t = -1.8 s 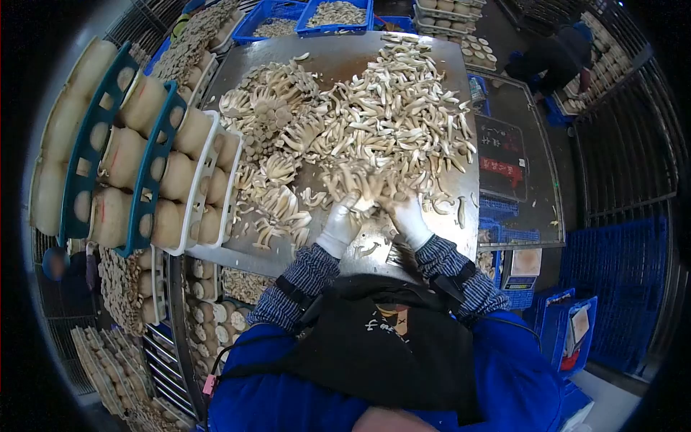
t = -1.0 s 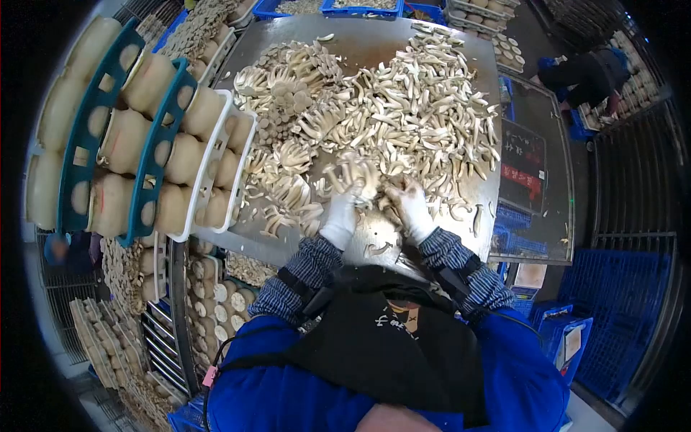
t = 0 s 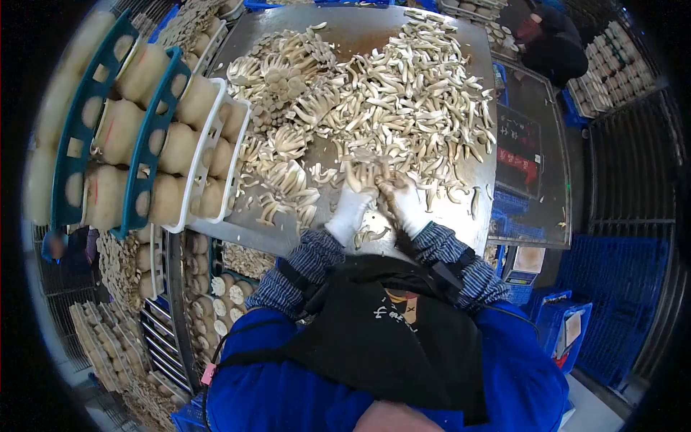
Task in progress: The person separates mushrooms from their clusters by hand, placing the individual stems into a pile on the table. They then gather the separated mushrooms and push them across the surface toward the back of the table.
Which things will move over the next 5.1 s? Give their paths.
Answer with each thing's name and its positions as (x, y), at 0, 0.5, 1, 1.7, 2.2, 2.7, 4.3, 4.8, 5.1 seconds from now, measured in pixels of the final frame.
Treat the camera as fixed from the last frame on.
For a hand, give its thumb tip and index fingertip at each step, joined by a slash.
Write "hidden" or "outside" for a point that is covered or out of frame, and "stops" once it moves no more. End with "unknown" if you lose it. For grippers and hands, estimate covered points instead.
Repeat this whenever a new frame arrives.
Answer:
pale long-stemmed mushroom cluster: (364, 174) (363, 166) (358, 163) (363, 180) (338, 158) (337, 148) hidden hidden hidden
large fan-shaped mushroom cluster: (314, 105) (314, 105) (314, 105) (314, 105) (314, 105) (314, 105) (319, 104) (324, 106) (330, 115)
left hand: (372, 191)/(346, 161) (366, 171)/(350, 155) (369, 179)/(358, 156) (376, 193)/(380, 189) (353, 169)/(345, 156) (346, 155)/(344, 154) (326, 117)/(305, 108) (313, 115)/(313, 115) (338, 142)/(335, 134)
right hand: (383, 182)/(383, 184) (388, 179)/(384, 175) (385, 164)/(382, 164) (383, 191)/(380, 185) (413, 151)/(409, 147) (365, 231)/(356, 227) (447, 163)/(446, 162) (501, 253)/(507, 254) (454, 196)/(457, 189)

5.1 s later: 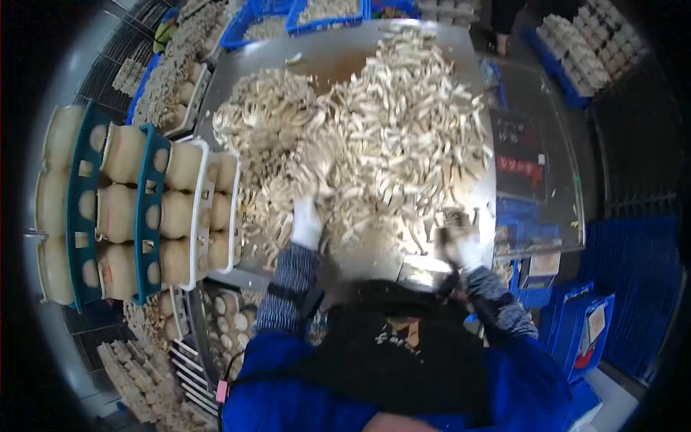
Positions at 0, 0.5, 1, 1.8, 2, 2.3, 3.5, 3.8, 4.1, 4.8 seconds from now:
left hand: (322, 194)/(317, 186) (355, 212)/(353, 197) (368, 221)/(357, 197) (374, 219)/(363, 192) (359, 204)/(355, 190) (369, 199)/(361, 187) (353, 192)/(365, 197) (316, 194)/(319, 187) (315, 187)/(314, 184) (311, 179)/(316, 171)
right hand: (450, 227)/(453, 219) (384, 209)/(382, 201) (396, 217)/(390, 213) (385, 213)/(383, 218) (381, 215)/(377, 209) (375, 211)/(374, 195) (373, 184)/(375, 173) (399, 158)/(393, 169) (334, 162)/(349, 141) (330, 170)/(345, 141)

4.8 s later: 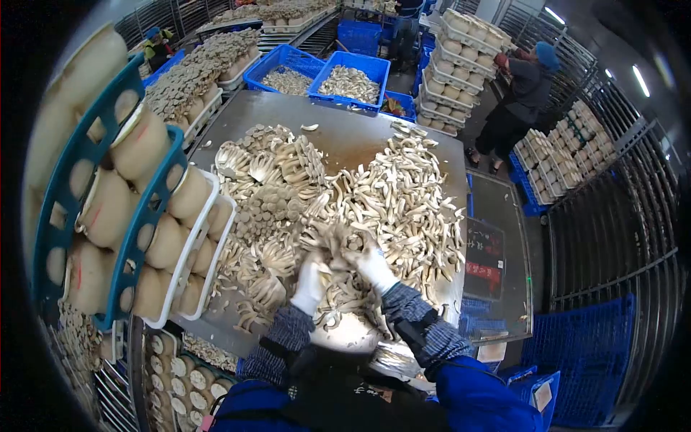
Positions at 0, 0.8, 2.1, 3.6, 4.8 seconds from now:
large fan-shaped mushroom cluster: (333, 242) (340, 310) (348, 311) (336, 309) (363, 312)
left hand: (320, 258)/(326, 252) (348, 318)/(344, 298) (322, 307)/(325, 292) (340, 310)/(339, 301) (352, 311)/(353, 307)
right hand: (346, 256)/(362, 232) (353, 314)/(362, 295) (366, 308)/(363, 300) (369, 307)/(362, 309) (370, 313)/(367, 305)

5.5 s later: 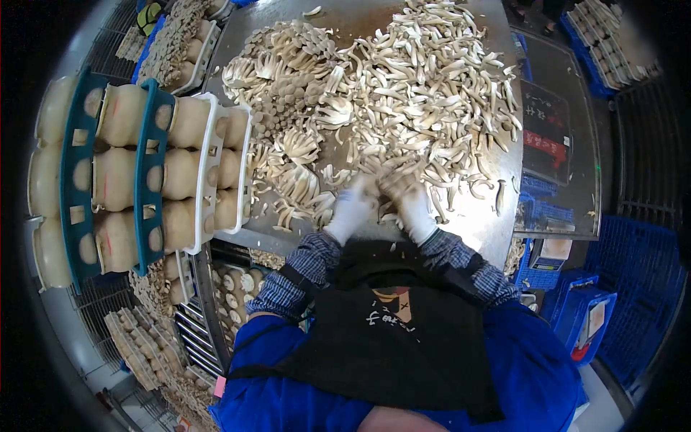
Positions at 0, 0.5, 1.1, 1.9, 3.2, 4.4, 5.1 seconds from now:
white-stemmed mushroom cluster: (335, 111) (335, 111) (337, 106) (351, 153) (367, 182) (360, 174) (336, 166)
left hand: (369, 191)/(366, 176) (376, 171)/(361, 145) (334, 101)/(341, 106) (344, 155)/(348, 142) (344, 165)/(364, 160) (364, 172)/(355, 159) (331, 163)/(342, 159)
right hand: (390, 184)/(390, 182) (476, 199)/(473, 200) (521, 240)/(527, 242) (361, 180)/(376, 147) (386, 190)/(395, 173) (377, 201)/(375, 187) (474, 208)/(479, 201)

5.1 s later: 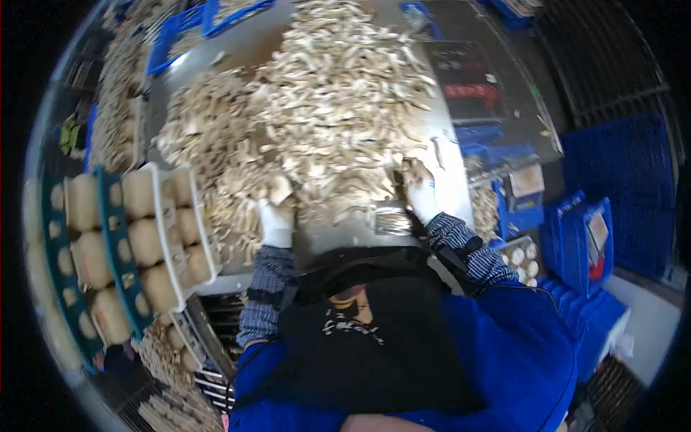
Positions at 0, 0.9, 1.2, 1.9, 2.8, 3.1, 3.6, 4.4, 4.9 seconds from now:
white-stemmed mushroom cluster: (270, 186) (279, 193) (283, 196) (298, 190) (306, 184) (311, 178) (308, 181) hidden hidden
left hand: (264, 185)/(274, 178) (291, 202)/(276, 189) (306, 203)/(274, 185) (304, 199)/(305, 190) (299, 188)/(299, 185) (325, 191)/(310, 178) (309, 190)/(307, 183) (270, 193)/(278, 188) (276, 188)/(282, 182)
right hand: (408, 171)/(412, 163) (304, 190)/(300, 184) (297, 192)/(292, 183) (330, 197)/(309, 189) (320, 179)/(317, 177) (318, 179)/(317, 175) (318, 177)/(316, 177) (339, 122)/(338, 105) (332, 168)/(321, 151)

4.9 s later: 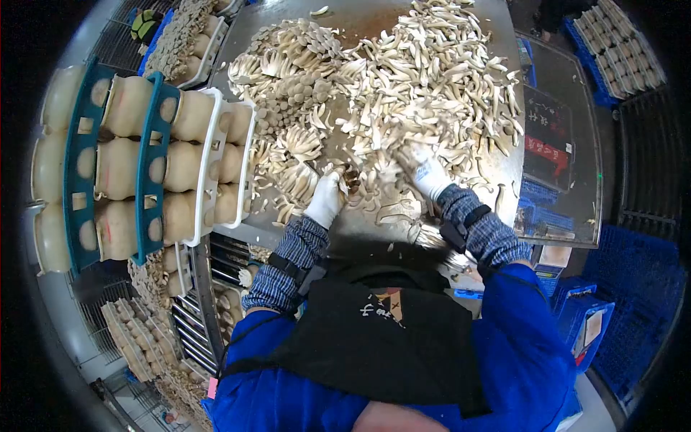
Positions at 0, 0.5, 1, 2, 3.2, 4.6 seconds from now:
small fan-shaped mushroom cluster: (303, 143) (303, 143) (303, 143) (308, 137) (334, 164) (346, 163)
left hand: (340, 168)/(348, 164) (350, 179)/(374, 181) (367, 205)/(358, 184) (317, 148)/(303, 122) (341, 183)/(327, 160) (342, 183)/(341, 160)
right hand: (402, 172)/(398, 152) (370, 217)/(363, 192) (516, 244)/(529, 239) (403, 176)/(406, 169) (366, 180)/(368, 163) (382, 155)/(382, 154)

